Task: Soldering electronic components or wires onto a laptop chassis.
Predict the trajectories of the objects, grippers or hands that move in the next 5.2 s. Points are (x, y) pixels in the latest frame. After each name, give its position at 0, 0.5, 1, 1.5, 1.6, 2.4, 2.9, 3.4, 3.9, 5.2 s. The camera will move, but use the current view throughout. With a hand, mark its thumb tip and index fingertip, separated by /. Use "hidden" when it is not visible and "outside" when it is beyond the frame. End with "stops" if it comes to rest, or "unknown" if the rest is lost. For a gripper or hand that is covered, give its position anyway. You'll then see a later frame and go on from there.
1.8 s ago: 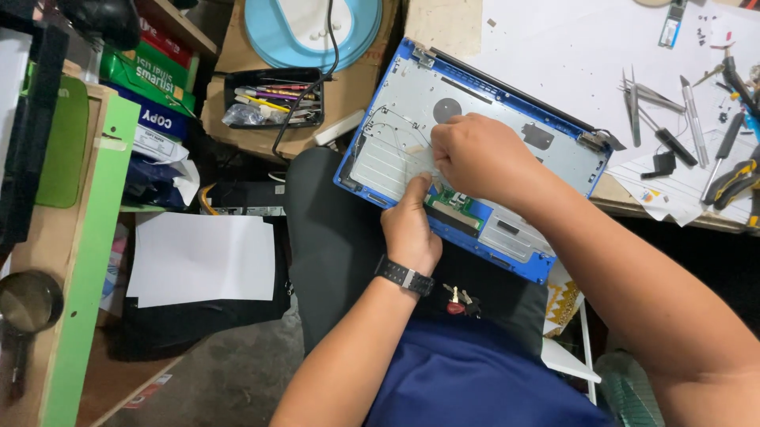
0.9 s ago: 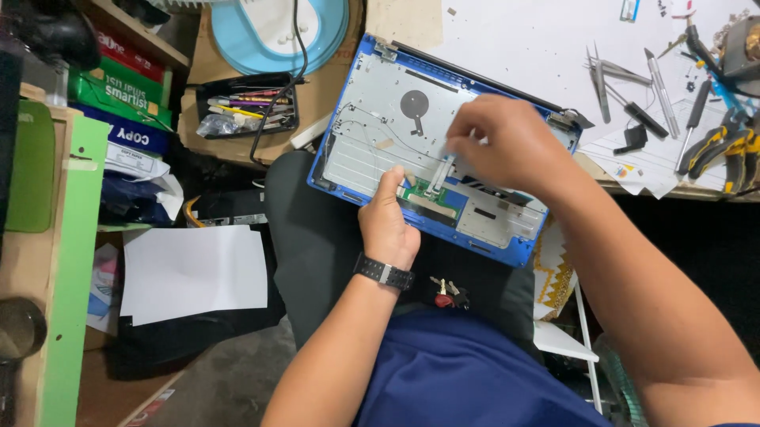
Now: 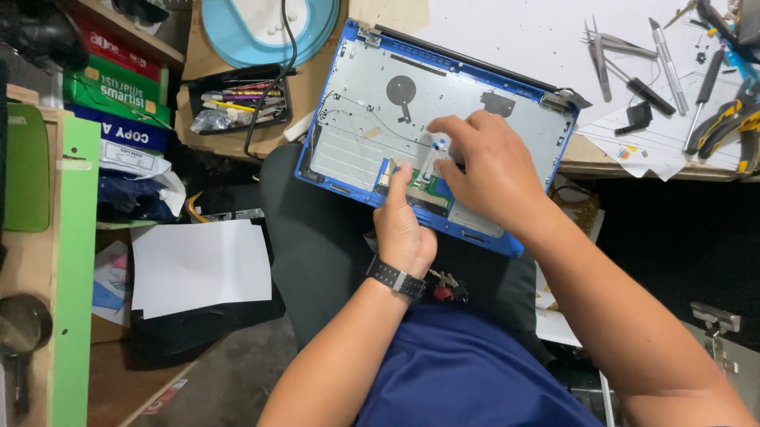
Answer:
left hand: (407, 169)/(404, 157) (410, 171)/(405, 159) (421, 181)/(414, 169) (407, 167)/(406, 159) (414, 169)/(409, 161) (422, 169)/(410, 159) (423, 175)/(416, 166) stops
right hand: (442, 166)/(436, 135) (450, 177)/(429, 172) (459, 164)/(426, 146) (455, 182)/(409, 125) (448, 183)/(408, 124) (435, 186)/(421, 137) (438, 157)/(438, 150) (438, 158)/(437, 157) (485, 139)/(488, 129) unknown

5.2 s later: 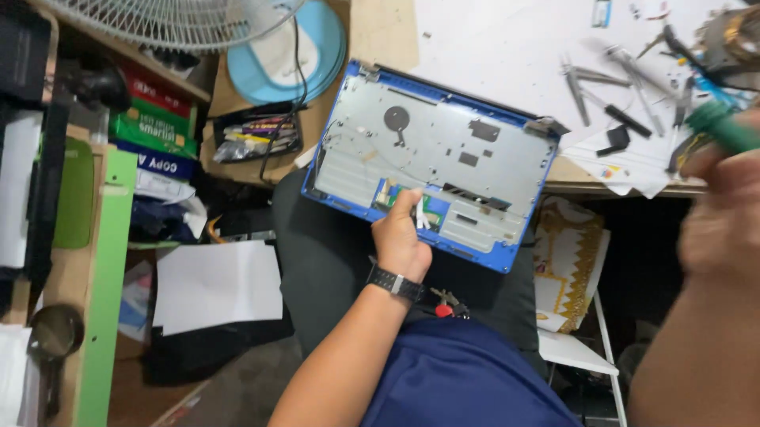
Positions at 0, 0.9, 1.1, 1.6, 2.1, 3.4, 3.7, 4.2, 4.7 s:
green-handled soldering iron: hidden (518, 214) (517, 215) (516, 213) (516, 214) (549, 184) (542, 184) (489, 192) (466, 196)
left hand: (415, 192)/(409, 190) (414, 189)/(411, 188) (415, 189)/(413, 189) (415, 190)/(413, 188) (414, 190)/(412, 189) (417, 193)/(414, 192) (417, 194)/(414, 191) (410, 198)/(406, 191) (326, 198)/(330, 193)

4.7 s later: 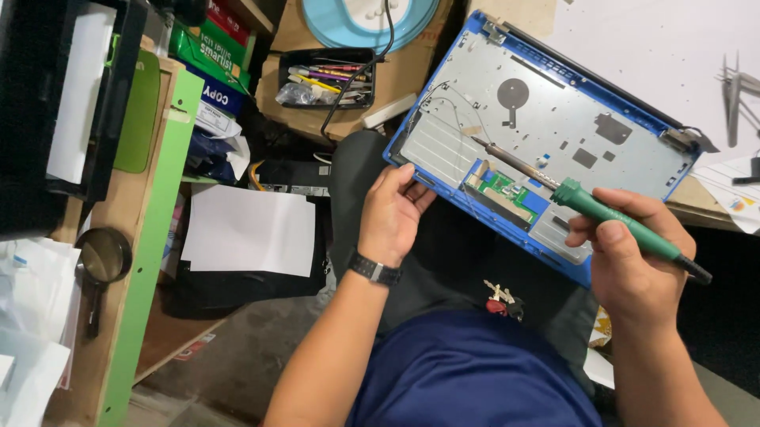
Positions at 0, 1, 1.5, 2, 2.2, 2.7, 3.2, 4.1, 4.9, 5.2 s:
green-handled soldering iron: (582, 200) (564, 202) (534, 152) (521, 136) (518, 136) (517, 133) (548, 120) (522, 159) (518, 155) (514, 153)
left hand: (407, 170)/(411, 165) (438, 175)/(437, 163) (418, 174)/(420, 165) (420, 174)/(421, 168) (420, 174)/(421, 167) (420, 175)/(422, 168) (420, 175)/(422, 168) stops
right hand: (610, 224)/(602, 202) (579, 228)/(580, 196) (549, 143)/(546, 137) (527, 124)/(527, 126) (525, 123)/(524, 125) (523, 121)/(521, 122) (556, 108)/(550, 108) (530, 153)/(529, 146) (523, 149)/(525, 141) (516, 149)/(522, 138)

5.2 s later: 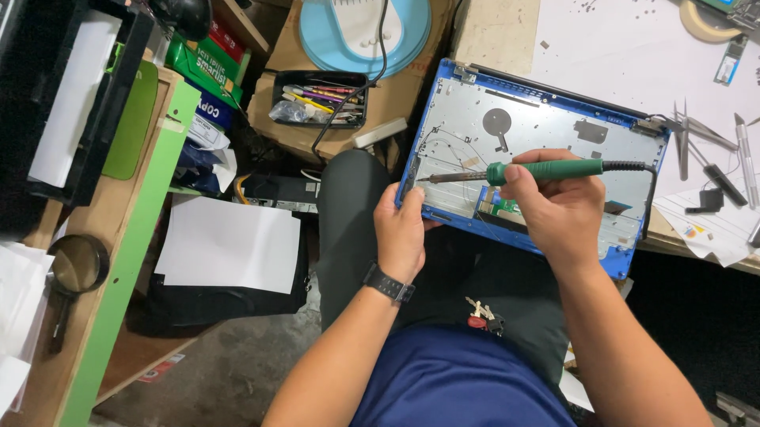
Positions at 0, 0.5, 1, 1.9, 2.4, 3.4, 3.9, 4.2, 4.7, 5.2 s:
blue laptop chassis: (533, 166) (532, 166) (532, 166) (534, 171) (535, 171) (538, 170) (528, 187) (533, 202) (509, 203) (490, 156)
green-handled soldering iron: (511, 173) (553, 169) (581, 185) (528, 133) (520, 139) (541, 146) (693, 163) (728, 183) outside (723, 212)
left hand: (420, 188)/(425, 184) (420, 188)/(425, 184) (419, 177)/(415, 182) (436, 121)/(436, 124) (439, 130)/(440, 128) (432, 121)/(438, 129) (439, 137)/(447, 137) (446, 156)/(455, 139) (420, 164)/(435, 153) (432, 207)/(434, 175)
right hand: (513, 169)/(518, 160) (565, 165)/(564, 158) (596, 183)/(597, 173) (528, 140)/(539, 123) (515, 148)/(527, 129) (543, 150)/(556, 136) (704, 170)/(710, 162) (747, 188)/(754, 177) outside (750, 222)/(750, 202)

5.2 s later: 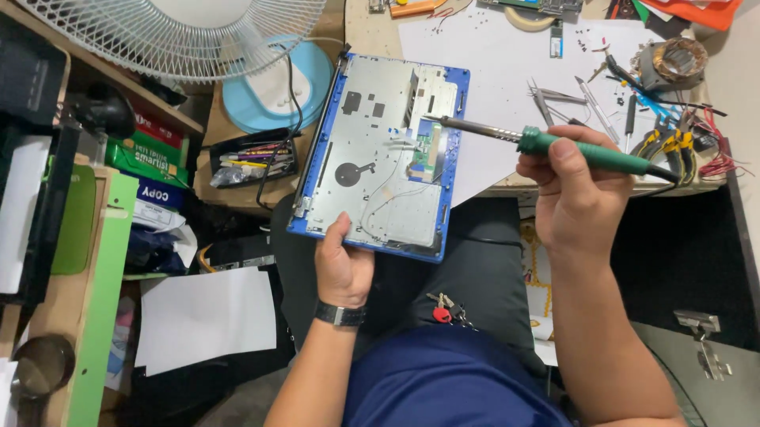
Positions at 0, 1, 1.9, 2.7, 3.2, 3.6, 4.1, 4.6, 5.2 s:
blue laptop chassis: (382, 159) (400, 161) stops
green-handled soldering iron: (546, 144) (490, 261) (505, 271) (486, 270) (500, 271) (501, 272) (513, 272) stops
left hand: (346, 216)/(344, 189) (379, 229)/(386, 224) (396, 230)/(401, 225) (388, 231)/(404, 233) (394, 231)/(401, 227) (404, 237)/(399, 222) (410, 238)/(403, 218) (408, 235)/(398, 214) (413, 235)/(405, 217)
right hand: (564, 145)/(561, 130) (494, 265)/(496, 255) (511, 277)/(514, 266) (490, 273)/(493, 263) (507, 275)/(511, 266) (507, 276)/(511, 267) (520, 277)/(524, 269) stops

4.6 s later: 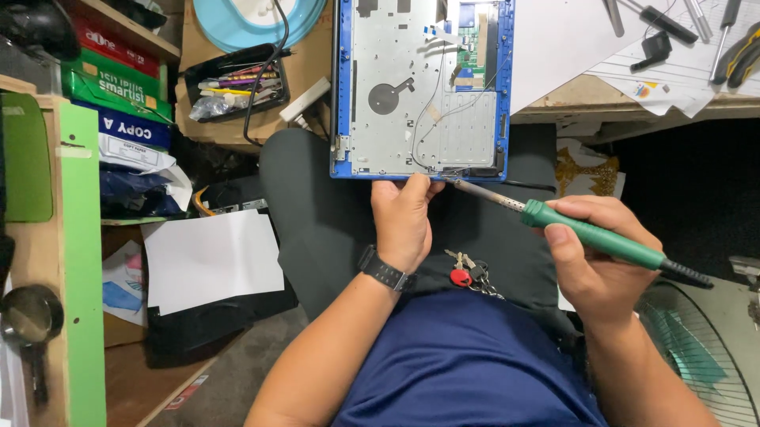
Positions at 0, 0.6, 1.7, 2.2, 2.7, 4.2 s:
left hand: (426, 172)/(414, 146) (432, 172)/(423, 151) (429, 170)/(435, 164) (427, 170)/(432, 170) stops
right hand: (556, 223)/(563, 210) (563, 221)/(570, 210) (547, 217)/(554, 201) (546, 214)/(552, 199) (544, 213)/(549, 197) (544, 223)/(552, 208)

